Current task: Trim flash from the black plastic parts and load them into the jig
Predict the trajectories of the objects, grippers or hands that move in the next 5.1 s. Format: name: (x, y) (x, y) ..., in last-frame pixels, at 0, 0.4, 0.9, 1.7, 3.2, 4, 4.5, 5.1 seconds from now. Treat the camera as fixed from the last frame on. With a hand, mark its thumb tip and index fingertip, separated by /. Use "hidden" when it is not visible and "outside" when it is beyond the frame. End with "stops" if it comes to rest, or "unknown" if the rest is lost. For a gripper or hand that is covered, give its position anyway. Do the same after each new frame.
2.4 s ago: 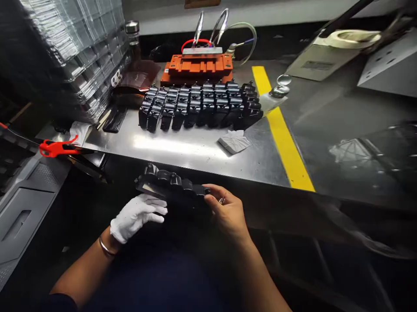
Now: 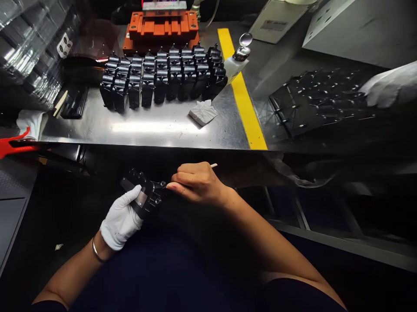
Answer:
black plastic part: (143, 192) (143, 188) (134, 182) (136, 184) (134, 184) (123, 181) (113, 183) (122, 181)
thin trimming knife: (192, 174) (179, 178) (164, 182) (165, 185) (165, 185) (163, 185) (162, 192) (169, 180)
left hand: (138, 188)/(148, 179) (137, 184)/(144, 178) (137, 185)/(144, 170) (133, 185)/(142, 176) (134, 188)/(140, 178) (138, 192)/(133, 177) (137, 196)/(131, 183) (142, 192)/(139, 186)
right hand: (167, 185)/(177, 190) (180, 200)/(188, 213) (161, 182)/(158, 190) (165, 189)/(158, 189) (169, 187)/(160, 187) (166, 183)/(158, 188) (161, 193)/(160, 203) (170, 181)/(166, 182)

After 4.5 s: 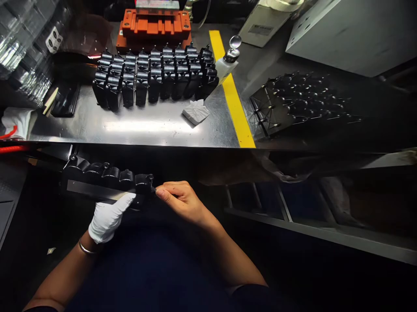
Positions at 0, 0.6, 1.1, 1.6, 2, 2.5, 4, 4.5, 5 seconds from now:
black plastic part: (108, 183) (117, 180) (115, 182) (134, 185) (133, 185) (134, 186) (140, 204) (146, 218) (147, 218)
thin trimming knife: (157, 190) (164, 178) (181, 191) (188, 189) (187, 188) (187, 188) (162, 181) (161, 185) (160, 189)
left hand: (133, 194)/(126, 182) (138, 190)/(134, 185) (140, 188)/(139, 188) (143, 188)/(147, 183) (143, 187)/(146, 181) (143, 187)/(145, 181) (139, 185)/(140, 190) (146, 197)/(147, 204) (146, 196)/(147, 203)
right hand: (157, 191)/(155, 202) (165, 179)/(161, 180) (158, 193)/(163, 201) (162, 201)/(173, 204) (161, 201)/(173, 205) (162, 200)/(174, 204) (161, 188)/(154, 181) (162, 202)/(149, 193) (161, 206)/(148, 196)

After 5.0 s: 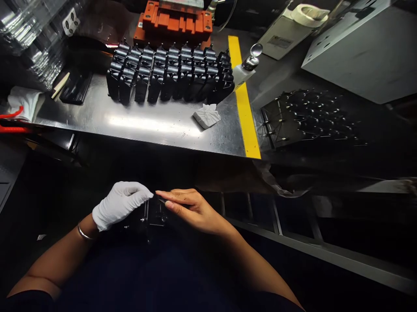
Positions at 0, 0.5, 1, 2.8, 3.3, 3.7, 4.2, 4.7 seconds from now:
black plastic part: (150, 215) (152, 212) (151, 213) (150, 206) (147, 202) (144, 199) (144, 199) (149, 208)
thin trimming knife: (166, 187) (165, 192) (162, 200) (170, 202) (173, 189) (185, 190) (177, 196) (168, 206)
left hand: (151, 193)/(150, 200) (150, 193)/(150, 199) (149, 192)/(149, 198) (151, 184)/(148, 191) unknown
right hand: (166, 204)/(153, 193) (169, 192)/(165, 202) (164, 200)/(164, 211) (161, 214)/(173, 209) (176, 190)/(172, 198) (169, 187)/(168, 192) (164, 194)/(165, 205) (167, 210)/(179, 225)

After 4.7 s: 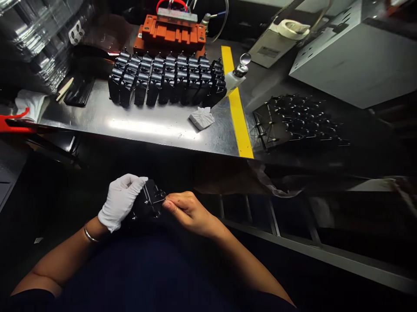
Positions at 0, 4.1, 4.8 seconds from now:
black plastic part: (148, 202) (231, 94) (231, 94)
thin trimming knife: (166, 200) (75, 105) (75, 105)
red air blow gun: (10, 123) (347, 52) outside
right hand: (165, 203)/(176, 217) (302, 98)/(262, 119) outside

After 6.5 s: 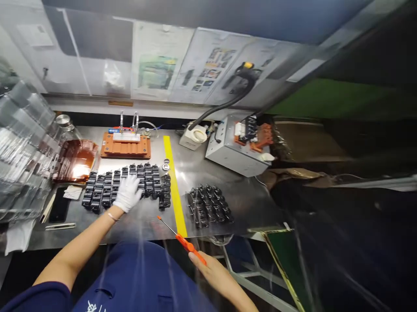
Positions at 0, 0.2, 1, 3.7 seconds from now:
black plastic part: (165, 192) (165, 192) (164, 193) outside
red air blow gun: (188, 228) (195, 225) (223, 210) (118, 298)
solvent bottle with metal flip lid: (166, 169) (166, 171) (188, 187) (188, 187)
left hand: (138, 188)/(136, 178) (167, 177)/(162, 169) (174, 190)/(172, 180) outside/(64, 306)

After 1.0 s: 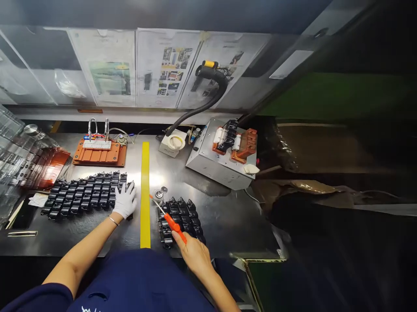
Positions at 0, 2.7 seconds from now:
black plastic part: (129, 201) outside
red air blow gun: (174, 225) (45, 309)
left hand: (136, 199)/(136, 188) outside/(6, 309)
right hand: (175, 233)/(179, 246) outside

